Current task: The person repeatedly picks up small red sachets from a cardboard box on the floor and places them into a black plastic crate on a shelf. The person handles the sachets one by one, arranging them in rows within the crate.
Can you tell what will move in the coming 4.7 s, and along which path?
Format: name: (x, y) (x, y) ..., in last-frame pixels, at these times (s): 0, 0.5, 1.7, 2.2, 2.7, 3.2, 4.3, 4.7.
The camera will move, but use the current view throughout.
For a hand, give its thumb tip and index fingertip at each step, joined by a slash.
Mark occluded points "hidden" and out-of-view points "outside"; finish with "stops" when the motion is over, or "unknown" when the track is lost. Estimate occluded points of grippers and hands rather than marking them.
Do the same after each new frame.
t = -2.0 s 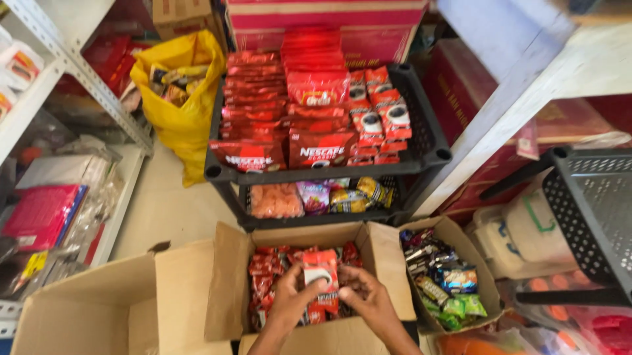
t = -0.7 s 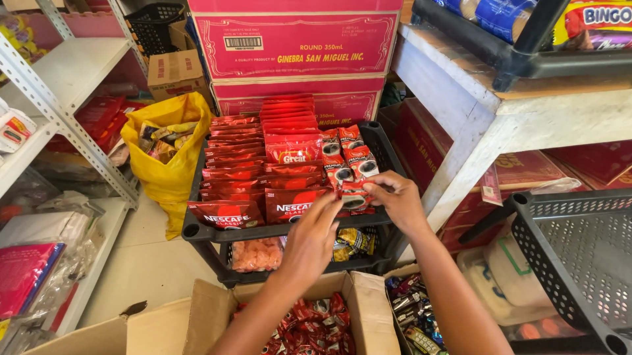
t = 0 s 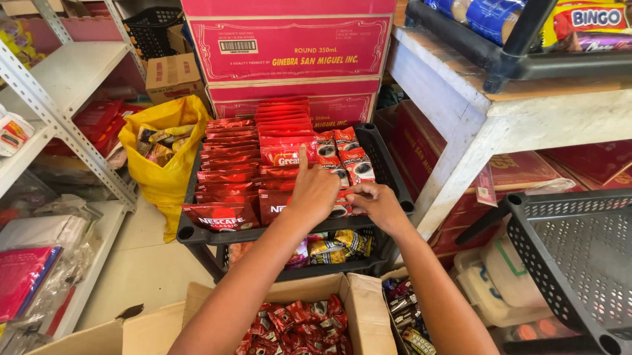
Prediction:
red Great Taste coffee sachet: (343, 204) (339, 206) (344, 204) (389, 165) (361, 180) (367, 195) (335, 205) (334, 203)
left hand: (324, 186)/(324, 197) (319, 191)/(320, 199) (314, 201)/(319, 195) (361, 184)/(349, 156) (358, 172)/(354, 162) (365, 179)/(367, 177) (323, 189)/(329, 190) (302, 203)/(325, 159)
right hand: (349, 196)/(348, 193) (355, 211)/(349, 204) (355, 191)/(358, 192) (422, 169)/(415, 165) (383, 190)/(388, 178) (375, 196)/(384, 190) (341, 214)/(352, 208) (344, 215)/(354, 207)

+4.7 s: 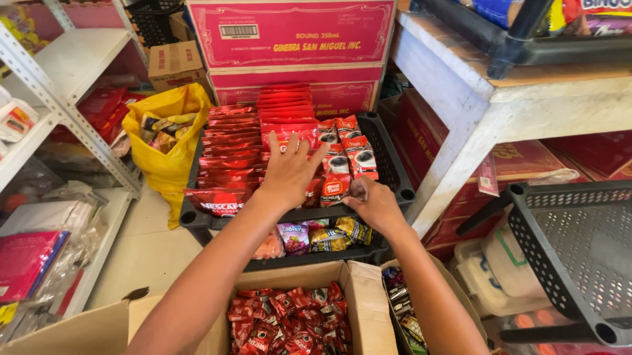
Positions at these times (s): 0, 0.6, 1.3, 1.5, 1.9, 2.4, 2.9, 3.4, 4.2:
red Great Taste coffee sachet: hidden hidden hidden hidden hidden hidden (299, 300) (313, 316) (320, 336)
left hand: (302, 188)/(326, 145) (289, 192)/(313, 144) (319, 198)/(326, 175) (326, 260)/(320, 255) (273, 328)/(275, 325) (303, 352)/(304, 351) (279, 300)/(281, 298) (291, 313)/(295, 316) (288, 328)/(297, 328)
right hand: (344, 201)/(354, 193) (339, 200)/(354, 189) (364, 206)/(365, 193) (340, 251)/(342, 247) (322, 342)/(316, 340) (326, 333)/(320, 324) (346, 298)/(330, 298) (339, 294)/(332, 303) (362, 308)/(355, 316)

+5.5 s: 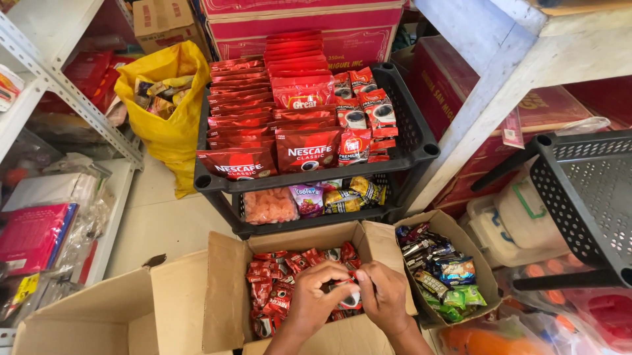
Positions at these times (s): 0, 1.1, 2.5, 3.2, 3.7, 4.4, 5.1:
red Great Taste coffee sachet: (346, 294) (353, 265) (342, 265) (409, 133) (390, 138) (385, 144) (385, 141)
left hand: (357, 290)/(346, 281) (334, 284)/(337, 285) (336, 270)/(331, 258) (402, 122)/(404, 115) (384, 126)/(382, 123) (368, 128)/(374, 128) (372, 141)/(368, 133)
right hand: (359, 269)/(361, 274) (390, 244)/(381, 255) (345, 260)/(338, 251) (426, 125)/(428, 118) (406, 127)/(406, 120) (394, 131)/(395, 126) (395, 157)/(393, 154)

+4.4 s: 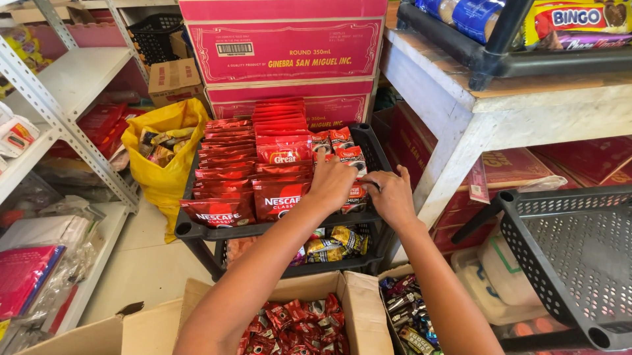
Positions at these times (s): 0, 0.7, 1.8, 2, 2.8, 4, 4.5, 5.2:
left hand: (341, 182)/(346, 182) (343, 194)/(340, 187) (332, 202)/(334, 163) (330, 175)/(329, 151) (316, 162)/(322, 149) (248, 329)/(254, 320) (293, 341)/(299, 343) (341, 331)/(339, 305)
right hand: (364, 185)/(365, 181) (365, 209)/(364, 206) (369, 183)/(372, 184) (372, 155)/(373, 139) (349, 152)/(349, 149) (323, 332)/(316, 325) (346, 332)/(344, 317) (345, 325)/(352, 309)

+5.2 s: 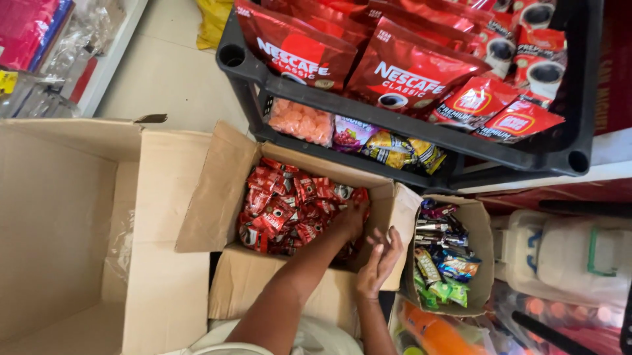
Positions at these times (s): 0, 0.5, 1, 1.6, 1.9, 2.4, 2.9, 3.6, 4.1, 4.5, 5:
red Great Taste coffee sachet: hidden hidden (335, 240) (347, 277) (347, 293) (351, 303) (357, 299) (351, 290) (335, 284) (332, 268) (328, 270)
left hand: (359, 226)/(366, 201) (351, 220)/(351, 213) (329, 243)/(330, 217) (324, 297)/(321, 281) (326, 305)/(317, 297) (328, 311)/(319, 305) (340, 335)/(343, 309) (331, 310)/(327, 312) (337, 309)/(336, 260) (330, 286)/(321, 245) (326, 287)/(321, 252)
right hand: (381, 243)/(394, 228) (379, 242)/(387, 226) (366, 234)/(375, 218) (368, 264)/(363, 257) (374, 271)/(370, 274) (386, 275)/(382, 282) (402, 275)/(389, 282) (398, 269)/(387, 280) (372, 266)/(367, 271) (361, 273)/(368, 250) (348, 268)/(346, 259)

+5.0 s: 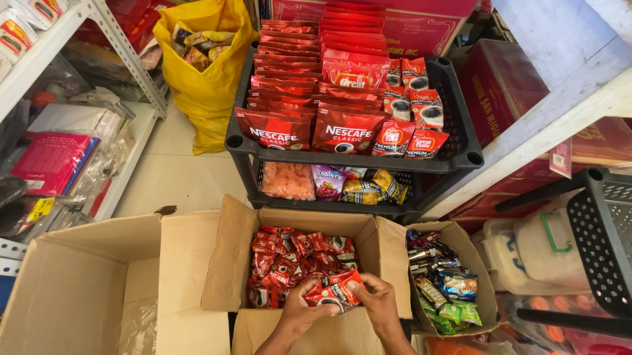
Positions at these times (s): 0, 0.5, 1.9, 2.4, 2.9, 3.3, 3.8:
red Great Taste coffee sachet: (334, 292) (339, 295) (350, 283) (350, 302) (356, 268) (361, 262) (361, 264)
right hand: (349, 283)/(347, 279) (356, 277)/(350, 277) (356, 273)/(354, 280) (362, 275)/(359, 276) (386, 264)/(370, 255) (382, 257)/(368, 256) (385, 255)/(368, 253)

